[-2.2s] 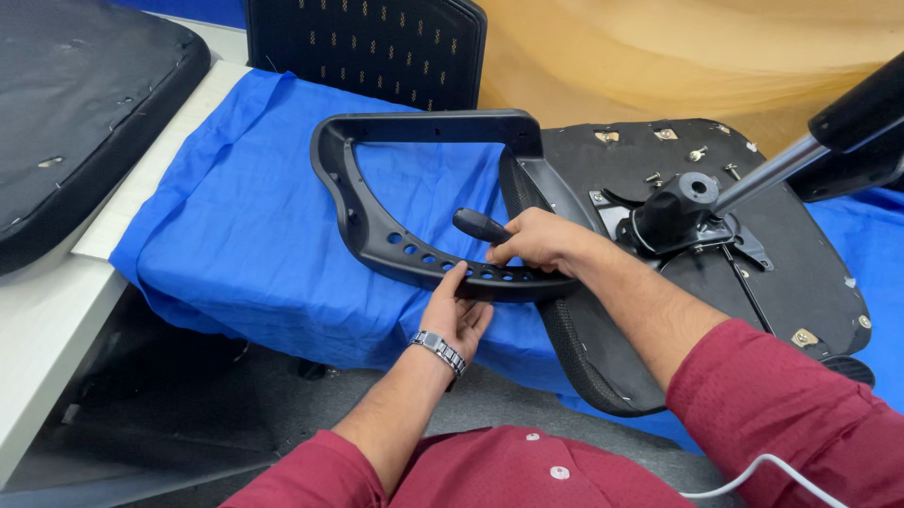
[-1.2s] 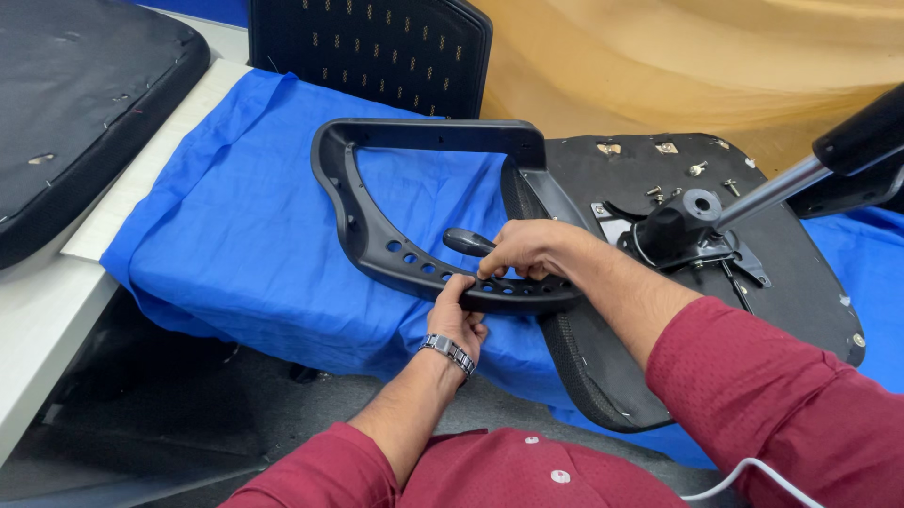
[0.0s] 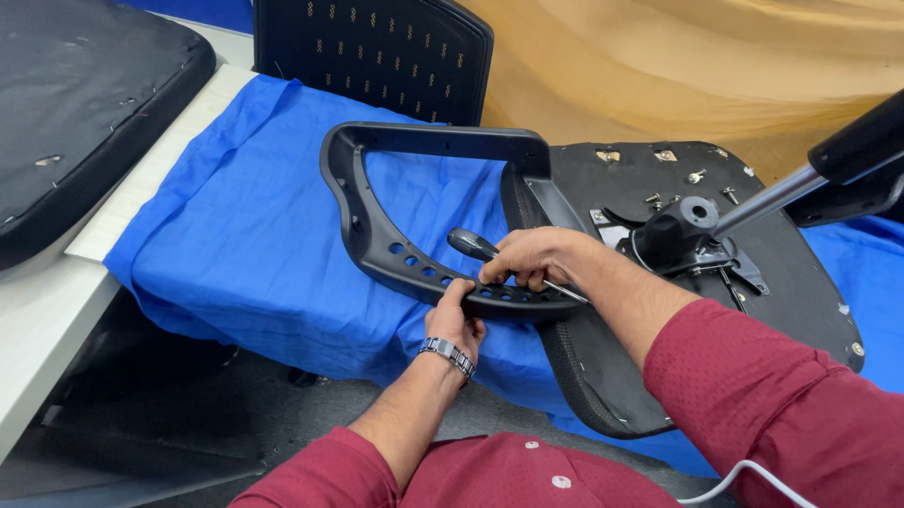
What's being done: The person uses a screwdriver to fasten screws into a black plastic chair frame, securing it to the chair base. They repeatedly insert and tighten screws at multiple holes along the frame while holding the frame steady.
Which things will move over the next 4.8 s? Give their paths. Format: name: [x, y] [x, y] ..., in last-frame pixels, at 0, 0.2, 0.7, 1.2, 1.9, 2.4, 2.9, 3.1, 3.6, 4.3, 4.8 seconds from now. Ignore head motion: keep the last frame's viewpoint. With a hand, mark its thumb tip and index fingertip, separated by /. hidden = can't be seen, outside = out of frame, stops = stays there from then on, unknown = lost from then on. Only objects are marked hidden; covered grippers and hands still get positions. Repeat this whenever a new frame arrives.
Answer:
black-handled screwdriver: [492, 254] [490, 253] [506, 226] [508, 196] [502, 201] [476, 211] [500, 203] [487, 200] [495, 208] [504, 218] [515, 194]
right hand: [485, 280]/[498, 279] [482, 281]/[496, 280] [484, 226]/[490, 238] [484, 202]/[487, 201] [483, 216]/[486, 211] [469, 242]/[468, 212] [475, 224]/[474, 202] [471, 224]/[463, 208] [475, 234]/[478, 220] [489, 235]/[491, 223] [496, 203]/[499, 194]

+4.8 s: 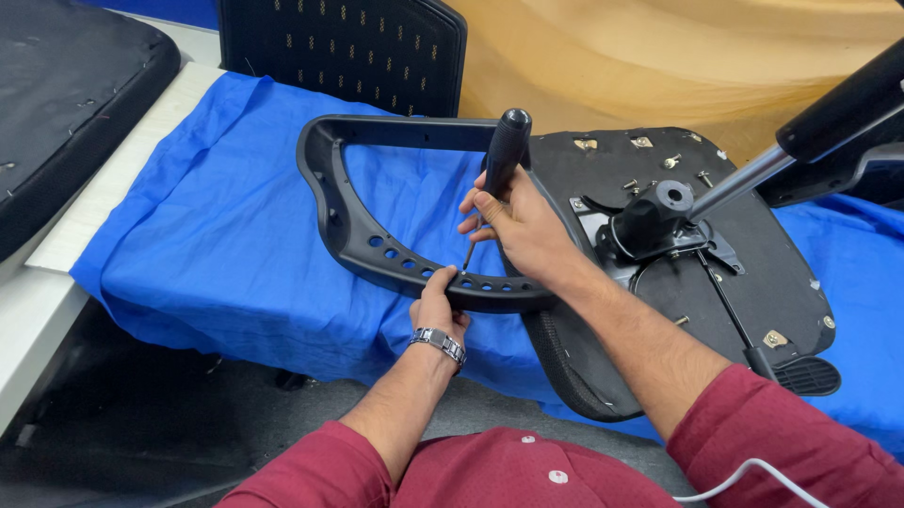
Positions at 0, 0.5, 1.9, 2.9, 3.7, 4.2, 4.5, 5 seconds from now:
black-handled screwdriver: [494, 183] [491, 186] [453, 193] [471, 177] [460, 184] [441, 197] [436, 198] [455, 190]
right hand: [477, 193]/[479, 185] [473, 198]/[476, 190] [434, 223]/[442, 204] [466, 184]/[447, 192] [456, 194]/[439, 201] [427, 226]/[423, 212] [436, 214]/[428, 209] [451, 206]/[441, 202]

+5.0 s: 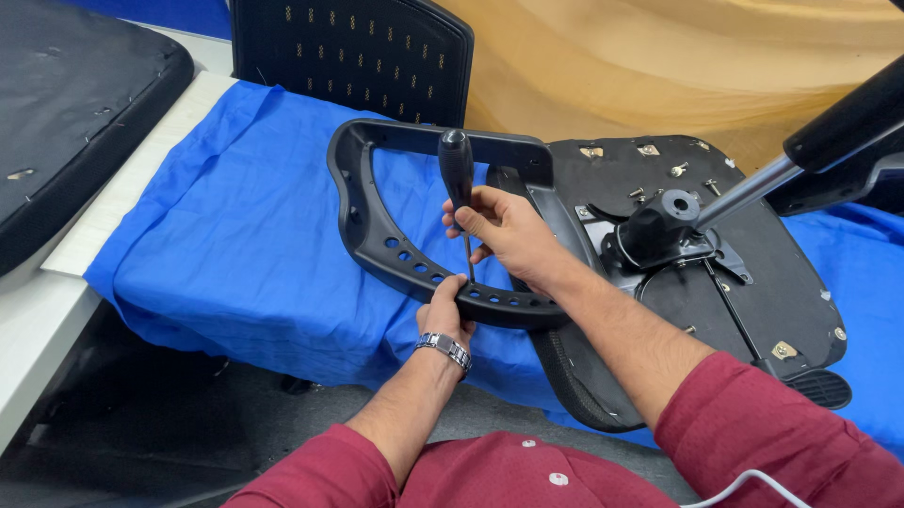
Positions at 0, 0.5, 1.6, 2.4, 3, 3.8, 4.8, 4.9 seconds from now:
black-handled screwdriver: [460, 198] [462, 204] [487, 205] [495, 195] [493, 197] [493, 202] [478, 198] [481, 196]
right hand: [456, 213]/[447, 209] [456, 224]/[448, 216] [462, 230]/[473, 215] [480, 221]/[468, 198] [479, 219]/[469, 197] [470, 228]/[484, 214] [466, 226]/[464, 211] [467, 223]/[469, 210]

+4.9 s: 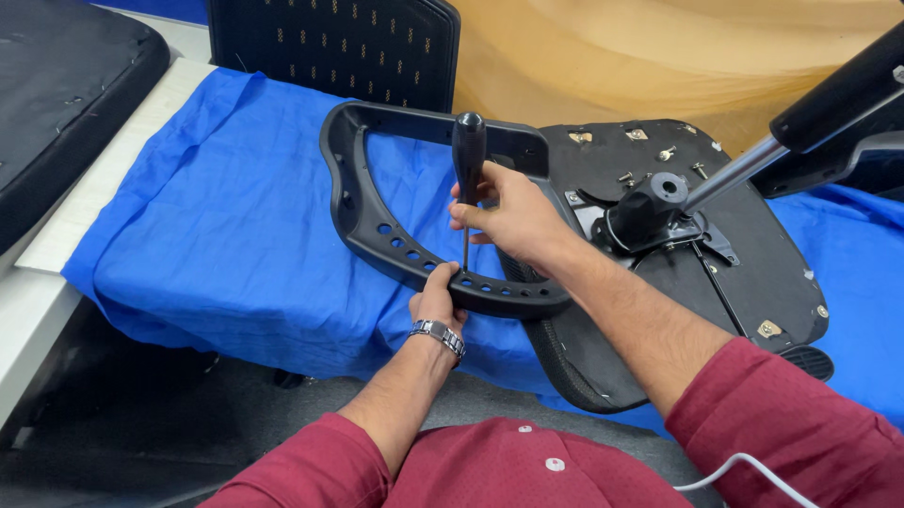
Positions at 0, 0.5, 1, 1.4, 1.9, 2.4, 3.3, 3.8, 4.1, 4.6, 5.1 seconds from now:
black-handled screwdriver: [468, 183] [500, 181] [466, 190] [478, 188] [622, 201] [615, 268] [629, 279] [618, 275] [623, 272] stops
black plastic armrest frame: [387, 238] [389, 238] [391, 236] [388, 239] [391, 235] [395, 230] [406, 267] [408, 267] [399, 266] [411, 268] [411, 266]
small metal screw: [465, 272] [466, 272] [466, 272] [466, 273] [480, 271] [489, 260] [505, 241] [506, 241] [500, 241] [510, 247] [510, 241]
left hand: [454, 262]/[453, 280] [453, 260]/[454, 275] [454, 261]/[453, 274] [452, 261]/[451, 273] [470, 260]/[460, 274] [469, 245]/[467, 260] [430, 261]/[420, 261] [441, 261]/[454, 269] [410, 257]/[420, 263] [415, 262]/[418, 266] [361, 244]/[413, 253]
right hand: [454, 212]/[455, 197] [471, 206]/[479, 188] [454, 217]/[452, 205] [460, 210]/[467, 199] [590, 214]/[592, 209] [588, 249]/[589, 246] [605, 287]/[615, 287] [601, 284]/[611, 277] [605, 280]/[616, 275] [605, 279]/[617, 275] [601, 272]/[607, 269]

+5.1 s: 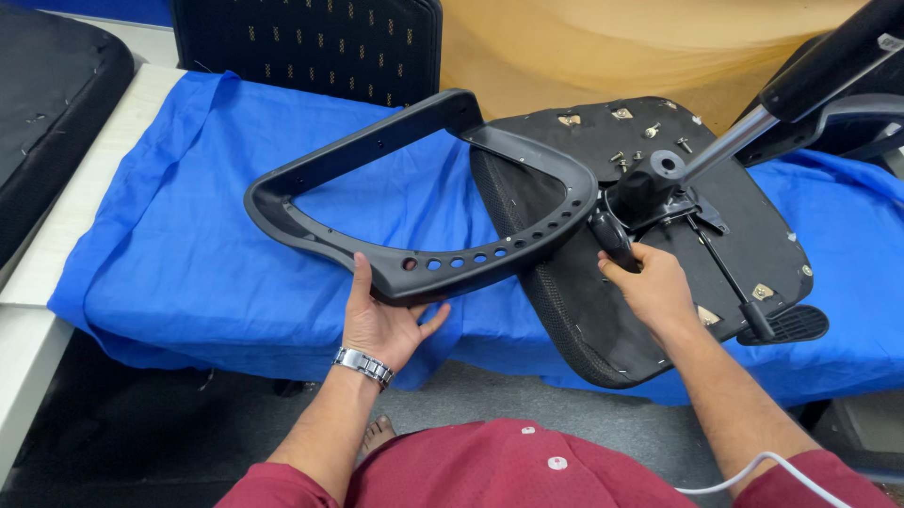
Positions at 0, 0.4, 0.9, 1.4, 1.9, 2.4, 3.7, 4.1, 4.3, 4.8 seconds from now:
black-handled screwdriver: [624, 257] [551, 225] [435, 245] [427, 246] [428, 232] [428, 177] [426, 186] [406, 195] [395, 198] [391, 209]
black plastic armrest frame: [410, 274] [408, 285] [408, 290] stops
left hand: [357, 257]/[410, 259] [360, 257]/[392, 262] [360, 265]/[394, 270] [360, 270]/[404, 276] stops
right hand: [600, 262]/[605, 258] [521, 239]/[522, 234] [420, 269]/[426, 267] [417, 273]/[422, 267] [413, 246]/[430, 255] [415, 168]/[416, 160] [410, 183]/[413, 171] [389, 205]/[388, 183] [387, 214]/[371, 182] [379, 233]/[379, 204]

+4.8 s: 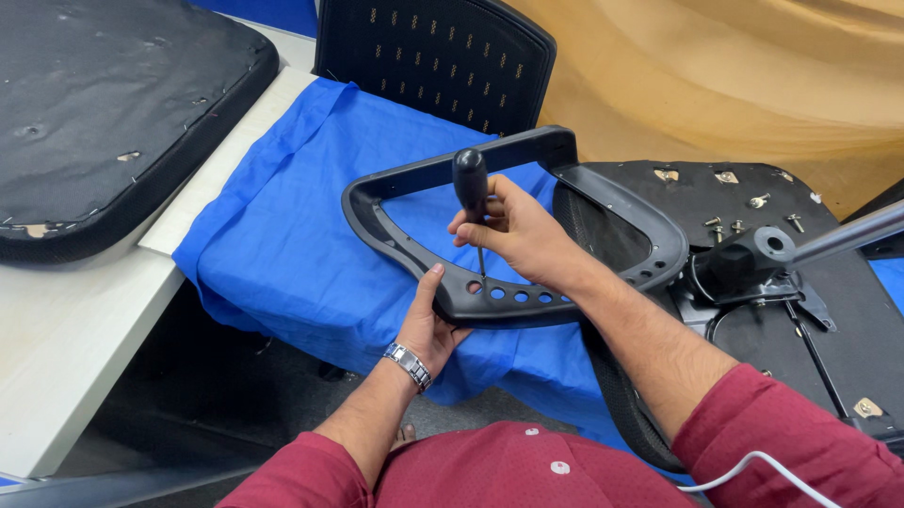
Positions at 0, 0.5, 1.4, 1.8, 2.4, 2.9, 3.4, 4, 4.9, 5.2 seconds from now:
black-handled screwdriver: [475, 210] [480, 205] [497, 202] [496, 202] [475, 214] [477, 211] [482, 210] [483, 205] [469, 212] [471, 207]
right hand: [460, 230]/[464, 205] [465, 224]/[470, 200] [472, 220]/[481, 201] [475, 219]/[480, 200] [455, 235]/[459, 213] [456, 236]/[462, 216] [456, 227]/[458, 212] [470, 214]/[458, 205] [454, 228]/[455, 215] [460, 221]/[451, 204]

